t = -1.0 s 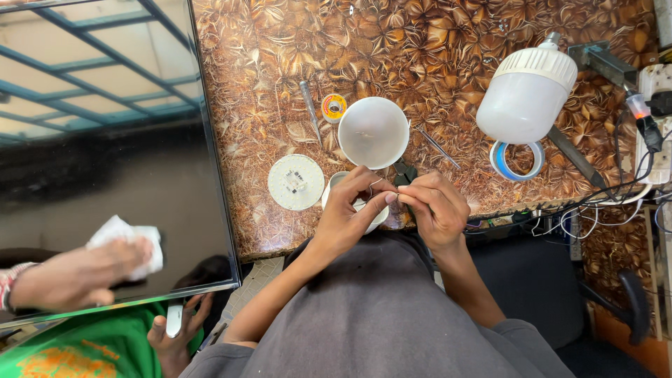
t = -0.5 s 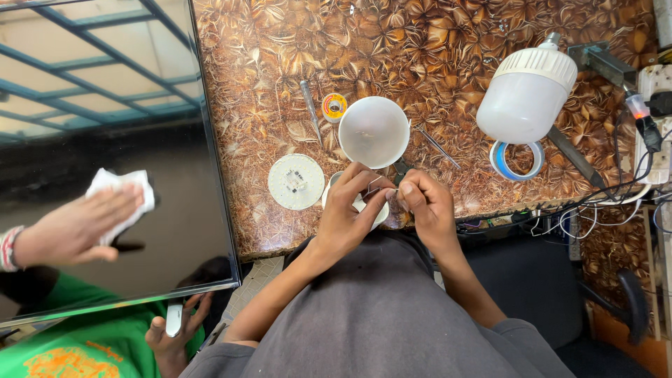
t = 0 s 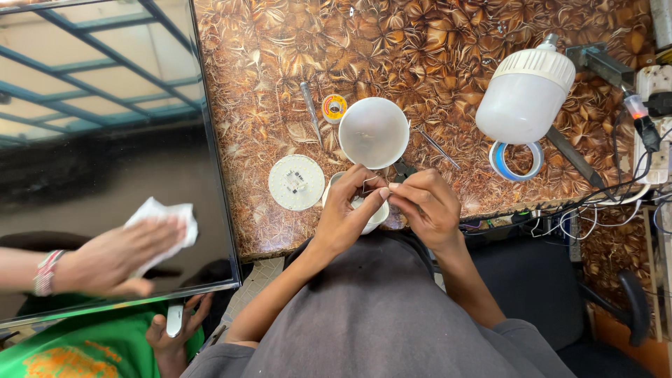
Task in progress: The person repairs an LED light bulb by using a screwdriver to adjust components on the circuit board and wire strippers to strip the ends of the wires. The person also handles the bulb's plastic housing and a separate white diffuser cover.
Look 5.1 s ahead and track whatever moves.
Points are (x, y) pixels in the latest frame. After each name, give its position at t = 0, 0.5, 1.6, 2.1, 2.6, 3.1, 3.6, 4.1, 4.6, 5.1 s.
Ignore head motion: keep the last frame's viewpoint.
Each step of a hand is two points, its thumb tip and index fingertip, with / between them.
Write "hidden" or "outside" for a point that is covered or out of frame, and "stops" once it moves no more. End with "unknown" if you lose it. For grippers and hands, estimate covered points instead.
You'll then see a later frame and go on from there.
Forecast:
left hand: (388, 195)/(388, 195) (395, 196)/(395, 193) (395, 200)/(394, 199) (392, 196)/(391, 195) (390, 199)/(391, 201) (395, 199)/(394, 198) (392, 199)/(392, 198) (402, 212)/(396, 209) (404, 213)/(402, 211) (378, 193)/(380, 185)
right hand: (388, 203)/(391, 190) (406, 196)/(399, 195) (398, 200)/(399, 193) (420, 190)/(408, 206) (392, 205)/(392, 198) (405, 199)/(398, 197) (426, 188)/(406, 201) (398, 198)/(390, 186) (406, 192)/(402, 193) (362, 199)/(356, 182)

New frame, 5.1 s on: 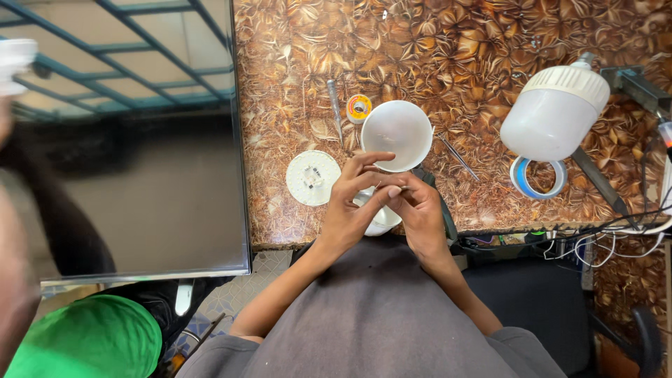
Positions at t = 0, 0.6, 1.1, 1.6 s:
white plastic bulb housing with wires: (375, 207) (365, 205) stops
left hand: (398, 194)/(401, 186) (347, 174)/(360, 157) (334, 213)/(310, 153) (331, 207)/(313, 159)

